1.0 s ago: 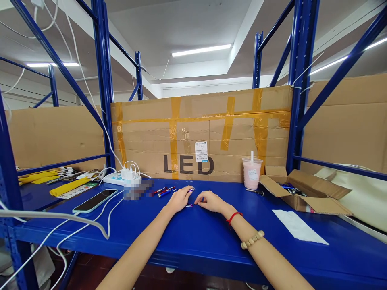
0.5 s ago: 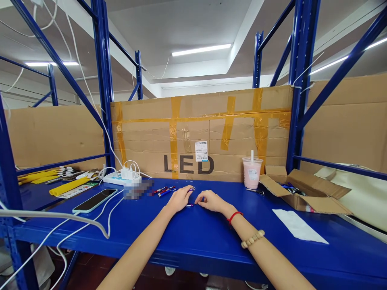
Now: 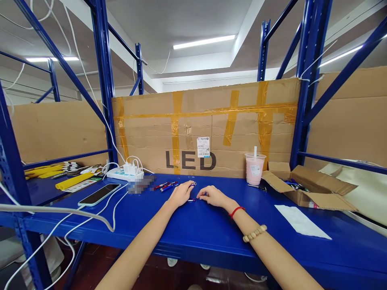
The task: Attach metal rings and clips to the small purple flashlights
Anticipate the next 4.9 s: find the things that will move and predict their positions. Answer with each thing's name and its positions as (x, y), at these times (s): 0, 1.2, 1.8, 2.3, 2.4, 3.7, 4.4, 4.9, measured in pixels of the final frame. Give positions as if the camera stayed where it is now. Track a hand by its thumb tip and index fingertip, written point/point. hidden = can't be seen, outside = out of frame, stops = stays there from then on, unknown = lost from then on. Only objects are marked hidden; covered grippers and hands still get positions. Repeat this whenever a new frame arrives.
small metal ring with clip: (198, 198) (204, 189) (203, 190) (204, 190) (204, 190) (197, 181) stops
right hand: (202, 197)/(197, 198) (204, 181)/(203, 192) (203, 187)/(204, 196) (206, 194)/(204, 193) (206, 195)/(203, 191) (199, 183)/(198, 181) (199, 183)/(199, 183) (199, 185)/(199, 185)

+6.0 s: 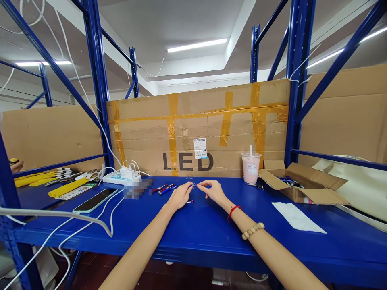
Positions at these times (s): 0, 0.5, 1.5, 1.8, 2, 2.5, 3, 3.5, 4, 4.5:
right hand: (198, 186)/(198, 186) (198, 186)/(199, 185) (202, 184)/(202, 184) (207, 186)/(203, 184) stops

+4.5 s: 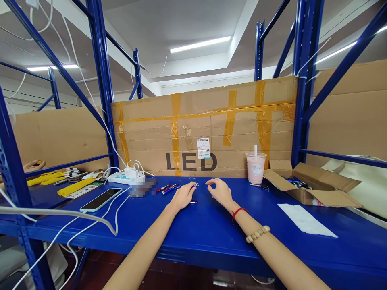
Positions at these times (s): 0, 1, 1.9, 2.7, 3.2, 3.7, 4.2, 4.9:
right hand: (210, 187)/(206, 184) (211, 187)/(206, 185) (201, 188)/(202, 188) stops

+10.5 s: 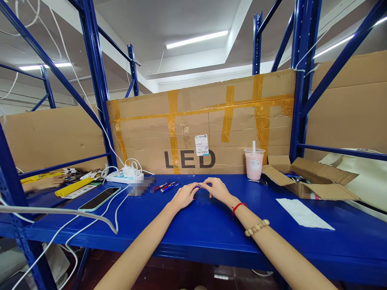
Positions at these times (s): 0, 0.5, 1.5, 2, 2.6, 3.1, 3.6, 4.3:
small purple flashlight: (198, 185) (199, 186) (206, 188) (204, 187) (202, 187) stops
small metal ring with clip: (200, 184) (202, 187) (208, 189) (207, 188) (205, 188) stops
right hand: (200, 184)/(202, 189) (200, 184)/(203, 191) (205, 187)/(208, 196) (205, 187)/(207, 193) (204, 187)/(203, 195) (204, 187)/(204, 192) (204, 187)/(203, 189) (203, 188)/(203, 188)

